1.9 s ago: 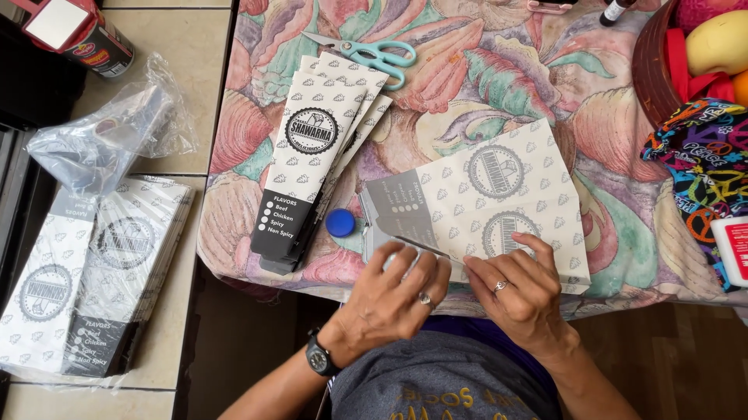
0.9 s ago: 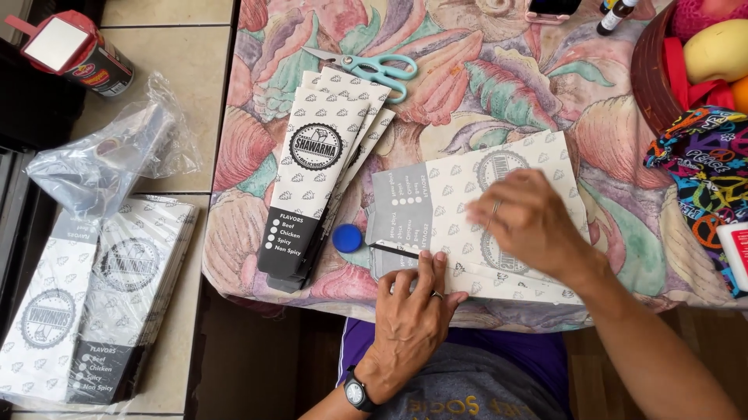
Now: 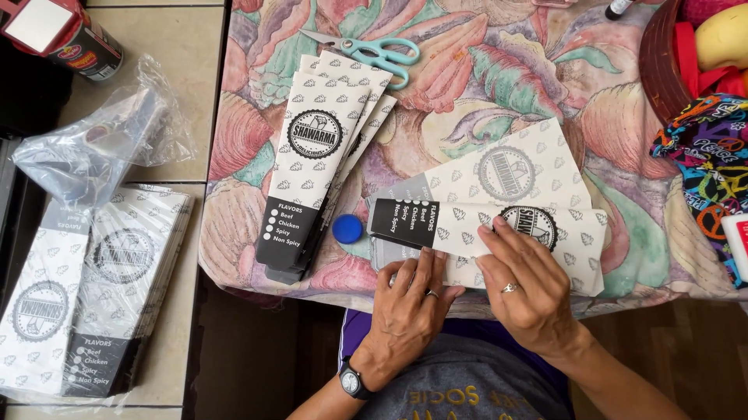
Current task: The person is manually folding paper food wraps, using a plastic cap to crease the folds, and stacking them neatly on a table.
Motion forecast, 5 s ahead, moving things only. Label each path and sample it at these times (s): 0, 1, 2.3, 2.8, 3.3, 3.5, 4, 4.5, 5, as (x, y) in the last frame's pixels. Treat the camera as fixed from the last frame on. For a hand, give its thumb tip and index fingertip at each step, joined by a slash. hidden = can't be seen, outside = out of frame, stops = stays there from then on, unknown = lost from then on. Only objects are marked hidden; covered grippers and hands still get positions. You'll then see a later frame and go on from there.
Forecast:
blue plastic cap: (347, 229) (347, 229) (347, 229) (347, 229) (347, 229) (344, 233) (458, 212) (427, 196) (461, 197)
left hand: (462, 284)/(442, 252) (401, 242)/(413, 238) (413, 250)/(425, 257) (439, 269)/(445, 246) (478, 295)/(480, 267) (449, 284)/(476, 275) (449, 280)/(477, 255) (453, 279)/(487, 250) (450, 280)/(489, 252)
right hand: (478, 255)/(480, 251) (552, 277)/(551, 276) (567, 273)/(543, 274) (560, 283)/(537, 274) (442, 245)/(445, 235) (354, 248)/(339, 220) (480, 215)/(442, 216) (425, 220)/(409, 206) (458, 217)/(445, 207)

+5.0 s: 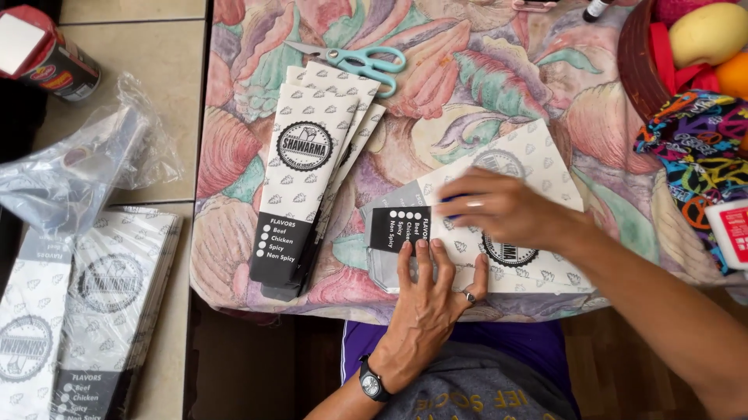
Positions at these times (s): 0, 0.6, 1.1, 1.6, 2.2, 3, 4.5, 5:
blue plastic cap: (453, 203) (625, 215) (581, 271) (365, 226) (625, 219) (619, 215) (631, 221) (631, 221)
printed shawarma paper wrap: (482, 247) (482, 244) (483, 243) (483, 246) (483, 244) (294, 171) (302, 172) (294, 175)
left hand: (447, 286)/(484, 257) (438, 285)/(480, 263) (444, 288)/(497, 267) (452, 287)/(497, 268) (428, 271)/(477, 253) (309, 205)/(277, 196) (329, 240)/(278, 189) (334, 253)/(273, 189)
right hand: (452, 223)/(438, 214) (615, 228)/(613, 202) (573, 289)/(566, 269) (360, 244)/(349, 232) (606, 223)/(615, 199) (606, 215)/(618, 188) (436, 253)/(424, 243) (437, 252)/(424, 242)

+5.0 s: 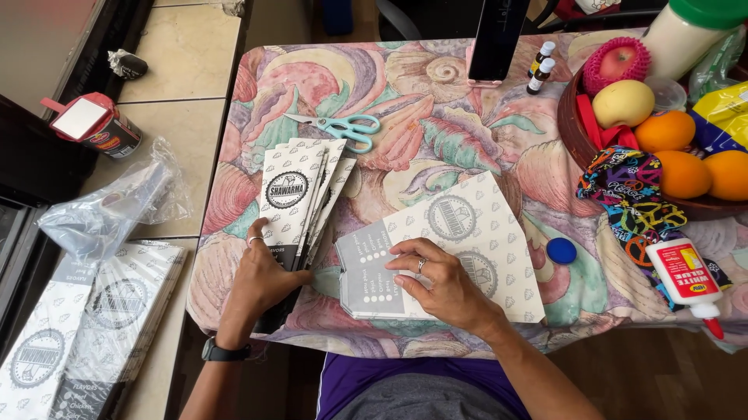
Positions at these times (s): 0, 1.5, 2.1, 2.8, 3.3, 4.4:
stack of folded shawarma wraps: (291, 222) (454, 167) (469, 198) (426, 290) (428, 295) (448, 301)
left hand: (314, 279)/(266, 224) (451, 236)/(403, 165) (448, 248)/(424, 197) (403, 272)/(414, 266) (417, 297)/(418, 291) (415, 290)/(418, 296)
right hand: (397, 276)/(386, 268) (436, 247)/(462, 205) (448, 248)/(456, 226) (476, 269)/(463, 244) (471, 297)/(475, 253) (481, 291)/(471, 272)

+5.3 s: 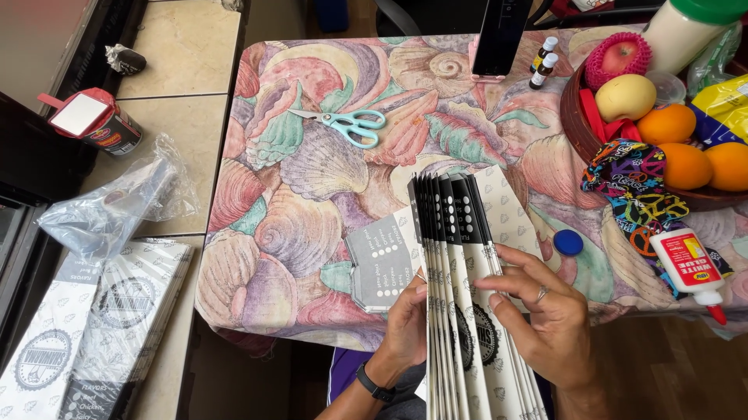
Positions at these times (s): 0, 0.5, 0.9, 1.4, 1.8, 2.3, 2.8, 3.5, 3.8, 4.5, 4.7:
stack of folded shawarma wraps: (470, 297) (469, 300) (465, 302) (466, 300) (463, 299) (397, 255) (214, 219) (281, 227) (287, 226) (288, 228) (291, 223)
left hand: (428, 287)/(450, 273) (428, 290)/(441, 294) (427, 290)/(452, 274) (429, 293)/(450, 269) (441, 292)/(443, 261) (368, 262)/(372, 271) (203, 267)/(163, 252) (285, 286)/(251, 210) (280, 285)/(249, 212) (288, 257)/(277, 220) (293, 255)/(278, 219)
right hand: (495, 296)/(482, 286) (494, 303)/(478, 280) (478, 315)/(474, 283) (449, 346)/(463, 296) (495, 316)/(476, 273) (432, 282)/(426, 246) (291, 159)/(288, 161) (350, 220)/(272, 202) (347, 216)/(268, 207) (303, 228)/(273, 207) (307, 225)/(279, 204)

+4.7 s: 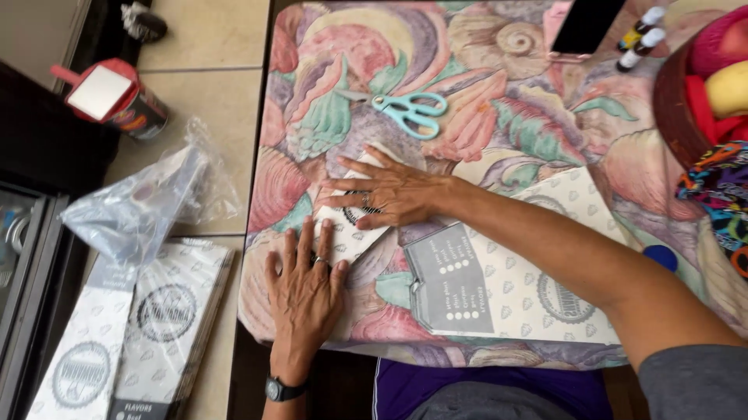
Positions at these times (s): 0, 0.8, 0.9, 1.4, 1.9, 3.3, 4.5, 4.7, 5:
printed shawarma paper wrap: (520, 274) (520, 274) (520, 274) (524, 259) (522, 259) (533, 258) stops
left hand: (344, 262)/(328, 220) (449, 309)/(434, 273) (488, 342)/(475, 304) (498, 333)/(484, 317) (494, 332)/(486, 316) (489, 320)/(486, 312) (449, 318)/(445, 320) (446, 315)/(441, 318) (446, 313)/(440, 316)
right hand: (359, 228)/(324, 200) (582, 324)/(578, 289) (582, 346)/(585, 311) (588, 340)/(585, 315) (589, 340)/(583, 316) (504, 330)/(514, 319) (506, 322)/(510, 320) stops

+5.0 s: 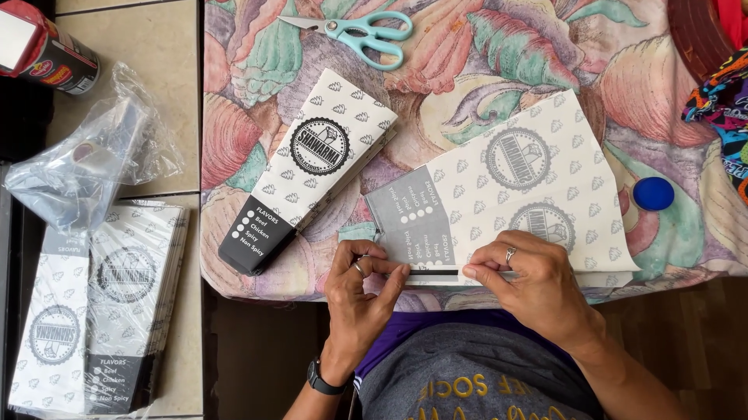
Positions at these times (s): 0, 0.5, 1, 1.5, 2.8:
left hand: (404, 264)/(399, 268) (424, 292)/(434, 268) (423, 305)/(448, 272) (407, 306)/(471, 272) (426, 279)/(487, 270)
right hand: (465, 267)/(475, 268) (464, 264)/(478, 268) (495, 266)/(510, 267) (516, 268)/(531, 271) (594, 277)/(600, 260)

